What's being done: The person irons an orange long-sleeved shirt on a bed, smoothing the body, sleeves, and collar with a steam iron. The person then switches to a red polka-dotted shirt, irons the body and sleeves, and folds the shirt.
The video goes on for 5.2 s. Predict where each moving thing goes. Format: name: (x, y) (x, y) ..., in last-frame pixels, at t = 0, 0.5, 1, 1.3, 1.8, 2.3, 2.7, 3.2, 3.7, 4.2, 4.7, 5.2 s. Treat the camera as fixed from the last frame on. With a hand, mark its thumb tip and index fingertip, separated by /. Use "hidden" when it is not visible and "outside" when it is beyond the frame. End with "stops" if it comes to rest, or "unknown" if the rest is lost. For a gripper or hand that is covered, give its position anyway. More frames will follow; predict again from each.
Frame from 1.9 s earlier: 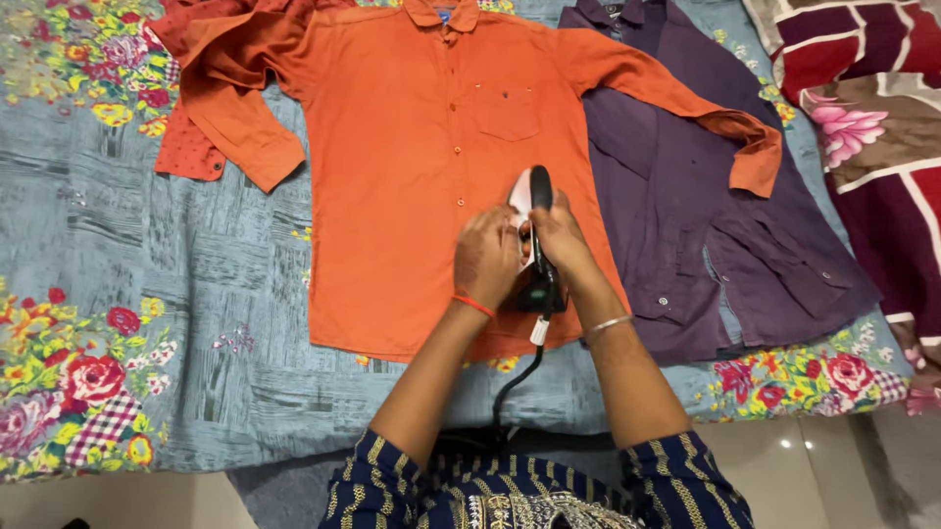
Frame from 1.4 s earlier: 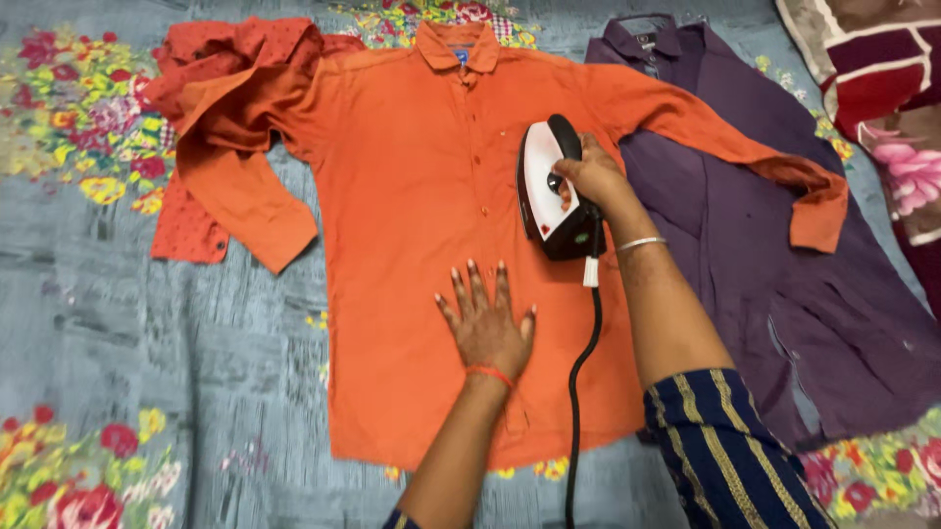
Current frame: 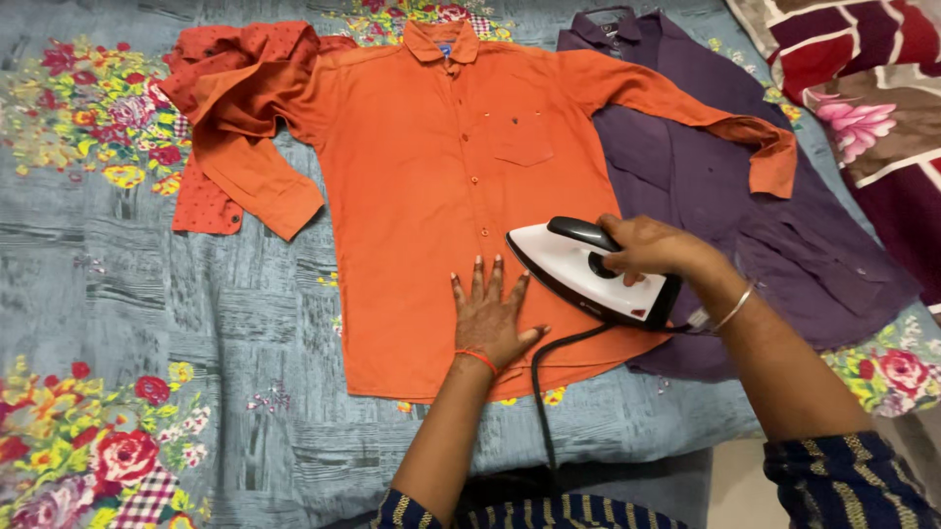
white and black iron: (593, 273) (531, 170) (534, 180) (563, 251) (621, 339) (446, 257) (428, 148) (413, 193) (466, 372) (455, 212) (431, 101) (437, 127)
left hand: (549, 331)/(527, 267) (556, 344)/(529, 267) (548, 345)/(516, 263) (504, 297)/(461, 243) (447, 291)/(418, 266) (408, 273)/(369, 259) (430, 272)/(377, 255) (417, 264)/(366, 250) (348, 302)/(323, 275) (403, 217)/(379, 205) (442, 233)/(400, 197) (438, 220)/(390, 193)
right hand: (603, 264)/(595, 234) (537, 153)/(555, 133) (541, 167)/(546, 149) (572, 240)/(577, 216) (612, 325)/(627, 300) (438, 228)/(457, 219) (421, 116)/(440, 100) (422, 184)/(418, 156) (468, 369)/(465, 335) (439, 183)/(465, 159) (430, 68)/(444, 54) (425, 104)/(443, 84)

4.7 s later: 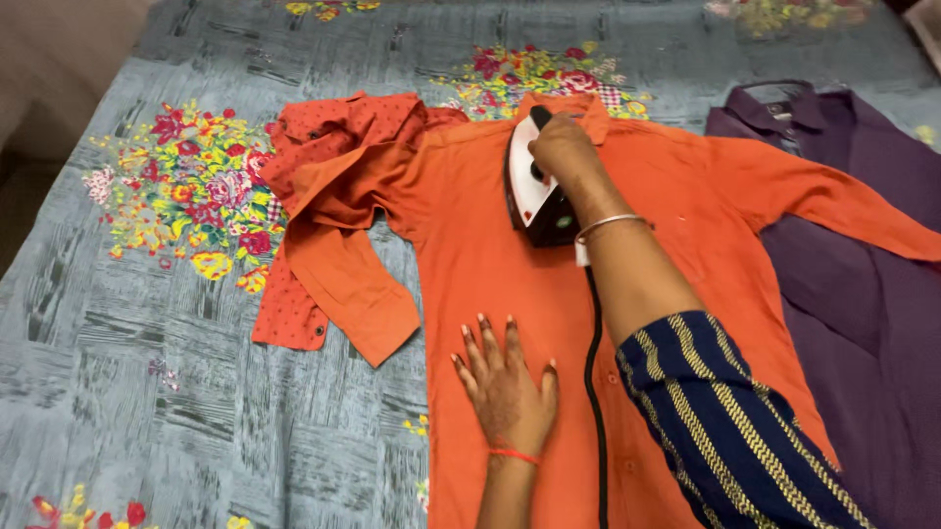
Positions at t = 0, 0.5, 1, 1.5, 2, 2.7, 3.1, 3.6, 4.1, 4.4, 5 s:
white and black iron: (540, 178) (547, 218) (493, 229) (469, 160) (513, 335) (533, 247) (516, 154) (534, 220) (533, 515) outside outside
left hand: (552, 363)/(506, 315) (549, 349)/(495, 310) (517, 340)/(472, 315) (519, 343)/(474, 318) (481, 354)/(460, 315) (502, 352)/(468, 321) (502, 352)/(468, 324) (505, 343)/(468, 316) (437, 424)/(414, 385) outside/(323, 462) (398, 441)/(350, 404)
right hand: (544, 144)/(560, 128) (537, 193)/(559, 167) (476, 197)/(500, 173) (469, 127)/(480, 114) (501, 292)/(515, 271) (523, 205)/(550, 185) (534, 134)/(531, 121) (528, 183)/(553, 164) (510, 425)/(529, 396) outside (346, 490)/(341, 468)

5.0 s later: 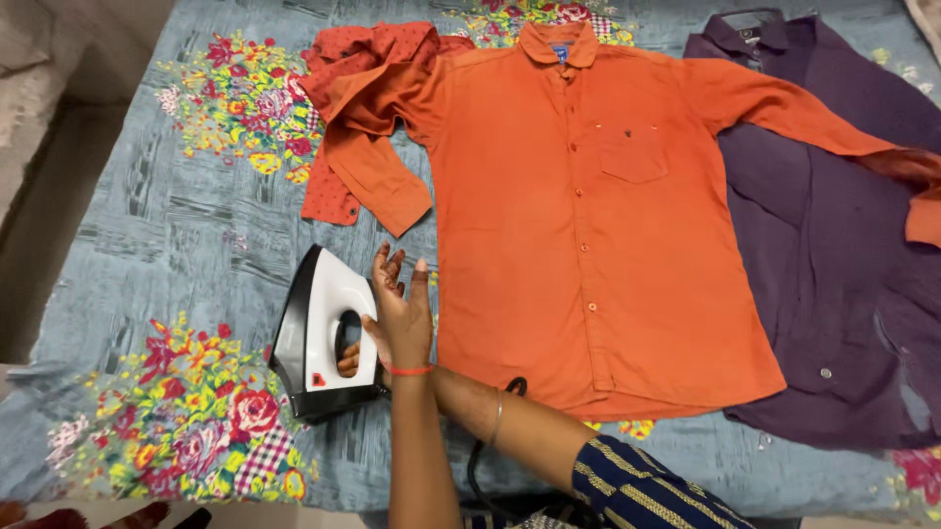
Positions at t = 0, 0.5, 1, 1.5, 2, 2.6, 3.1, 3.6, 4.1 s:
white and black iron: (326, 335) (330, 329) (330, 329) (330, 329) (330, 329) (330, 329) (330, 329) (330, 329) (348, 322)
left hand: (422, 258)/(387, 240) (398, 221)/(382, 220) (421, 218)/(413, 215) (607, 286)/(605, 268) (608, 296)/(587, 265) (572, 284)/(557, 273) (565, 289)/(547, 246) (460, 301)/(420, 274) (349, 291)/(316, 266)
right hand: (381, 331)/(375, 321) (462, 313)/(460, 311) (485, 356)/(485, 353) (611, 279)/(619, 256) (691, 315)/(687, 298) (685, 339)/(684, 331) (639, 349)/(658, 308) (629, 368)/(647, 318) (645, 361)/(655, 324)

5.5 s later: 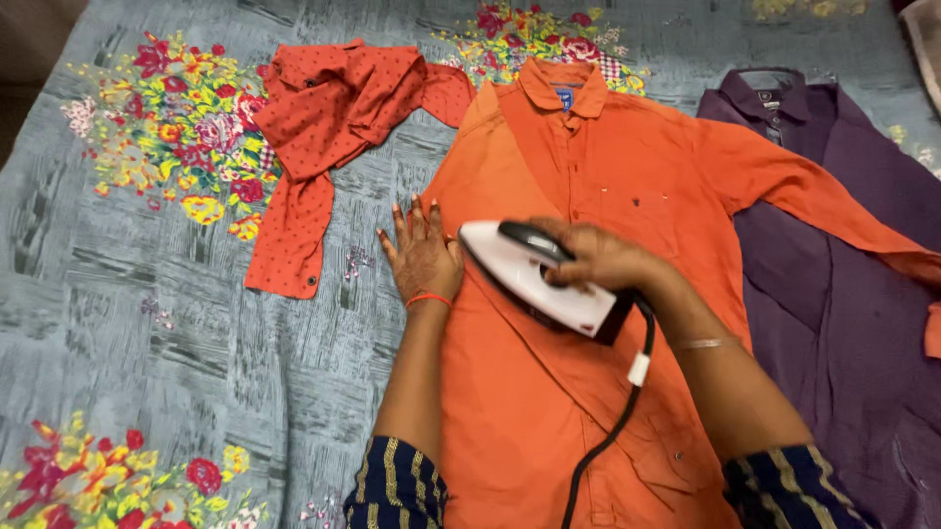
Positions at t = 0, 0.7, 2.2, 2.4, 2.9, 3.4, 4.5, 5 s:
white and black iron: (545, 279) (524, 209) outside outside (296, 426) (300, 413) stops
left hand: (448, 239)/(430, 199) (457, 238)/(424, 201) (334, 486)/(324, 423) outside/(267, 485) (438, 400)/(415, 360) (594, 363)/(580, 334) (553, 402)/(558, 372) (472, 428)/(456, 422)
right hand: (549, 282)/(522, 224) (519, 190)/(524, 157) (456, 486)/(439, 415) (342, 483)/(333, 420) (391, 371)/(376, 370) (839, 302)/(846, 284) (565, 443)/(562, 406) (572, 419)/(577, 373)

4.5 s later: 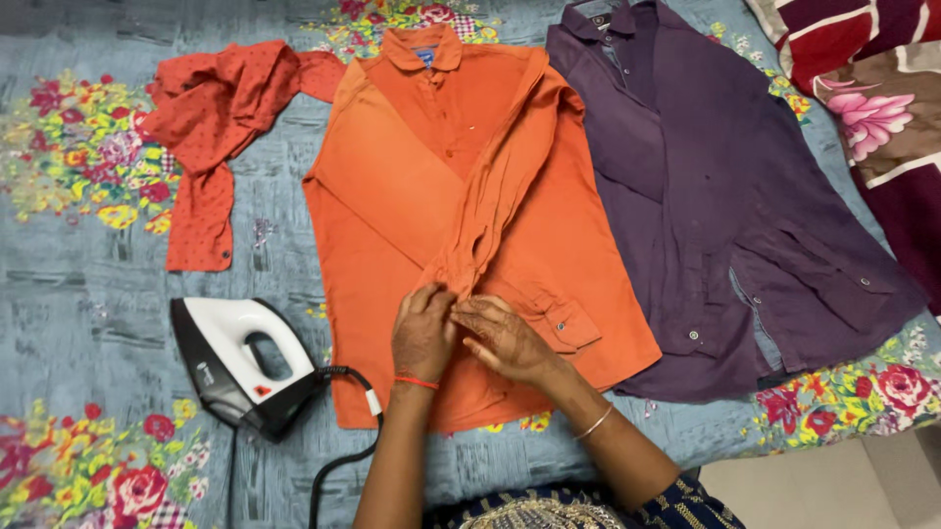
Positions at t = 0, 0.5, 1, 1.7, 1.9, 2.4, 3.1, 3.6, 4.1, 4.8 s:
white and black iron: (244, 363) (244, 363) (244, 363) (244, 363) (244, 363) (242, 372) (353, 332) (483, 251) (498, 153) (524, 138)
left hand: (452, 312)/(448, 284) (383, 342)/(369, 341) (392, 307)/(378, 305) (390, 331)/(373, 297) (387, 345)/(378, 314) (312, 350)/(288, 333) (319, 325)/(299, 282) (438, 255)/(431, 230) (454, 273)/(421, 237) (457, 274)/(420, 235)
right hand: (467, 342)/(455, 310) (478, 329)/(473, 288) (481, 327)/(473, 295) (481, 305)/(480, 272) (478, 273)/(476, 241) (461, 314)/(450, 280) (419, 321)/(412, 294) (473, 220)/(492, 206) (499, 123)/(511, 112) (526, 117)/(544, 90)

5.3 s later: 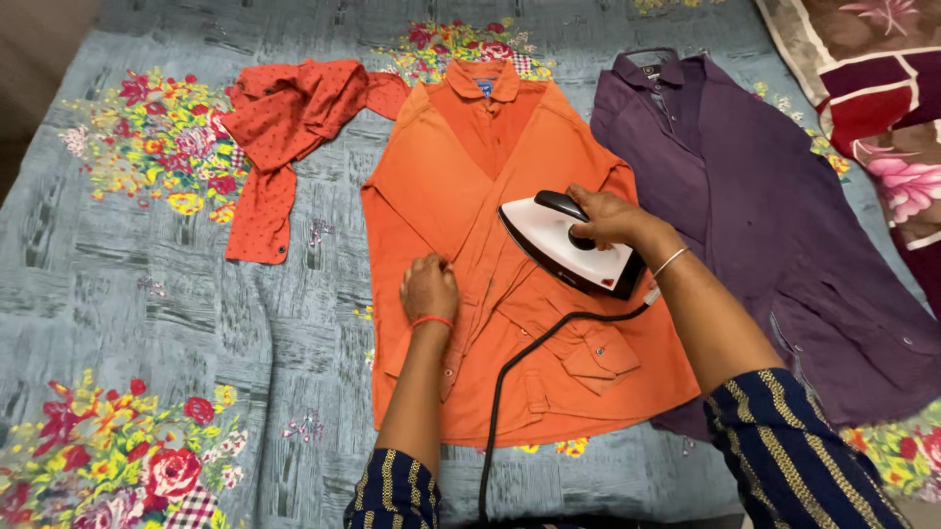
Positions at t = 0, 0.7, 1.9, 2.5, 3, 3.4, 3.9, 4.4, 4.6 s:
white and black iron: (572, 244) (554, 242) (530, 291) (525, 289) (526, 289) (523, 272) (560, 247) (371, 332) (306, 367)
left hand: (448, 269)/(442, 261) (430, 276)/(426, 276) (426, 302)/(405, 308) (404, 314)/(402, 319) (404, 325)/(383, 301) (456, 341)/(443, 302) (449, 335)/(437, 293) (311, 354)/(285, 331) (285, 355)/(245, 338)
right hand: (576, 232)/(572, 197) (553, 237)/(548, 213) (537, 286)/(519, 246) (529, 283)/(516, 242) (530, 283)/(518, 251) (528, 260)/(529, 231) (553, 221)/(573, 200) (397, 291)/(395, 298) (344, 339)/(325, 358)

